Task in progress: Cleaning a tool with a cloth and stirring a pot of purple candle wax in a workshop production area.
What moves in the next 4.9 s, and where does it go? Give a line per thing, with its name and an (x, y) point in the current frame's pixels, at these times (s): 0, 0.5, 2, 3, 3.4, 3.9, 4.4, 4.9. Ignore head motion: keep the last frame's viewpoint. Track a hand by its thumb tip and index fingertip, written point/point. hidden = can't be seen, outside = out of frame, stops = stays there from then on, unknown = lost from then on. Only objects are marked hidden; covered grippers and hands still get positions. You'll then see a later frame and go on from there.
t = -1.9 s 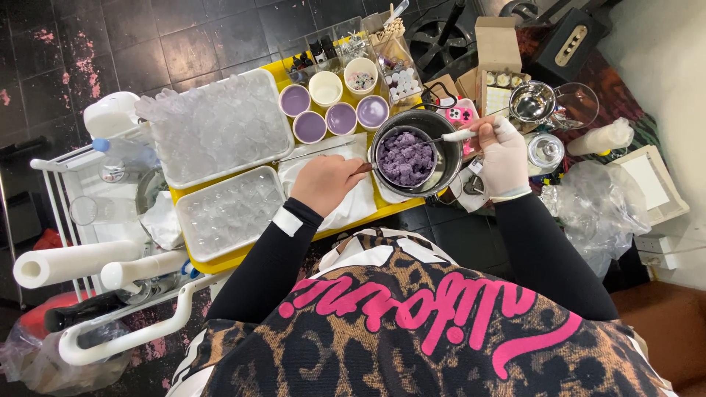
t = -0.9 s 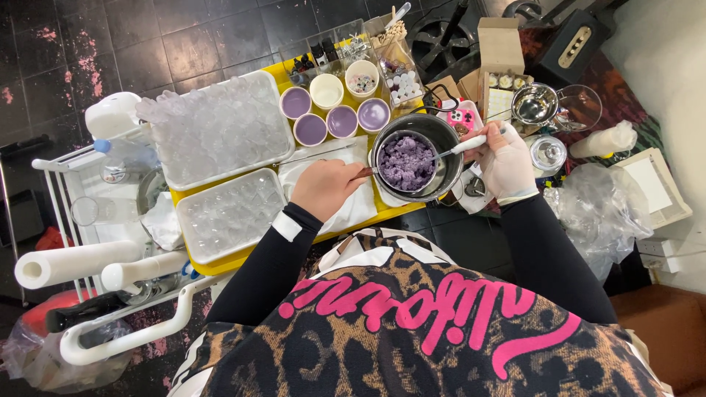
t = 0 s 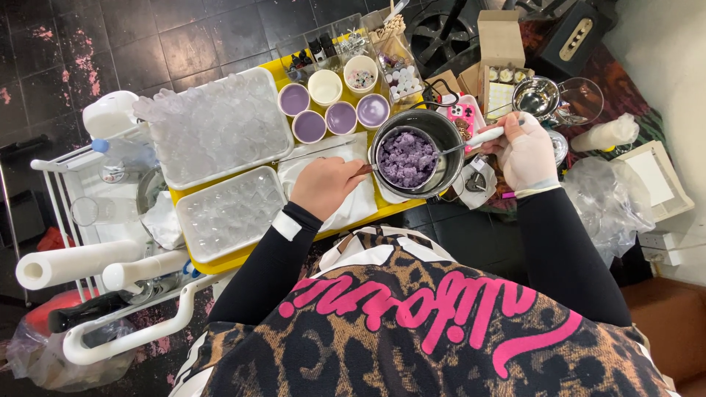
white-handled metal stirring spoon: (466, 143) (456, 141) (453, 133) (466, 136) (466, 149) (468, 170) (456, 166) (458, 168)
right hand: (514, 114)/(501, 122) (507, 112)/(495, 123) (487, 124)/(488, 130) (507, 133)/(508, 134) (505, 147)/(504, 147) (506, 177)/(504, 172) (494, 175)/(488, 169) (492, 168)/(495, 158)

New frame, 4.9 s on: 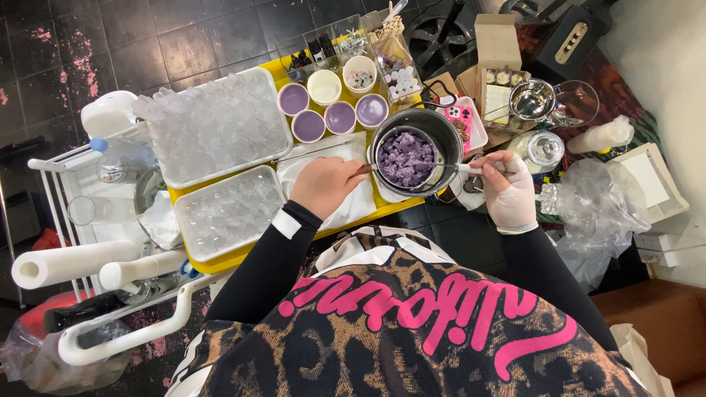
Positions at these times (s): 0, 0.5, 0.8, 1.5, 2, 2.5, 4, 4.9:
white-handled metal stirring spoon: (456, 167) (462, 167) (464, 163) (469, 151) (447, 148) (456, 165) (440, 162) (456, 144)
right hand: (489, 167)/(492, 157) (500, 170)/(505, 163) (503, 161)/(502, 151) (503, 130)/(498, 123) (468, 151)/(467, 148) (467, 169)/(466, 164) (447, 173)/(448, 167) (486, 135)/(480, 139)

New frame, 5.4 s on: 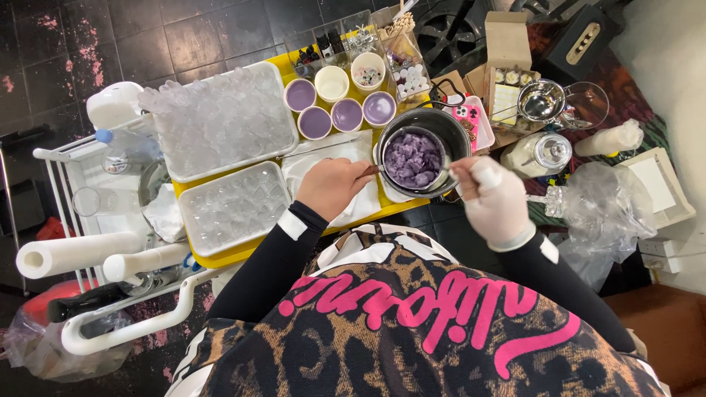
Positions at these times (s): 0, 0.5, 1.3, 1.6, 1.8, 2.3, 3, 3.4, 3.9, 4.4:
white-handled metal stirring spoon: (449, 168) (437, 169) (447, 165) (433, 159) (427, 144) (389, 126) (411, 120) (401, 136) (433, 156) (432, 162)
right hand: (457, 168)/(456, 166) (444, 188)/(443, 181) (454, 181)/(455, 175) (447, 170)/(440, 162) (432, 155)/(425, 150) (387, 122)/(375, 121) (407, 86)/(401, 86) (402, 135)/(386, 130) (437, 165)/(438, 158) (430, 173)/(432, 166)

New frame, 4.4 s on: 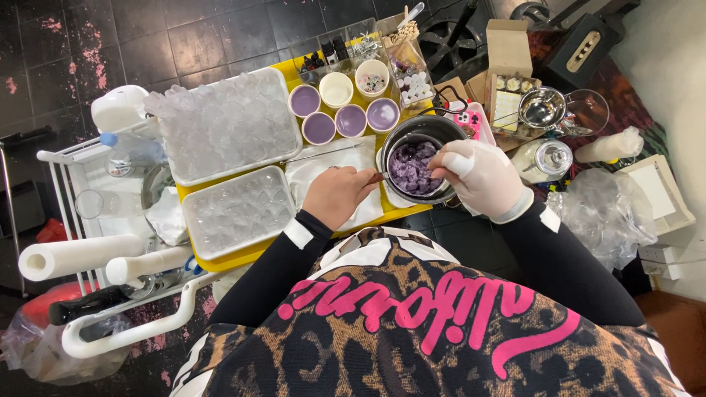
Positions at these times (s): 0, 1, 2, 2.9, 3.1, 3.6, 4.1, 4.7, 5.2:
white-handled metal stirring spoon: (435, 165) (433, 160) (440, 167) (457, 166) (451, 176) (447, 168) (443, 185) (447, 174) (439, 186)
right hand: (432, 176)/(434, 169) (437, 182)/(437, 174) (444, 200)/(448, 187) (454, 193)/(460, 182) (447, 202)/(447, 194) (456, 194)/(452, 185) (443, 213)/(444, 203) (438, 195)/(441, 186) (435, 215)/(440, 204)

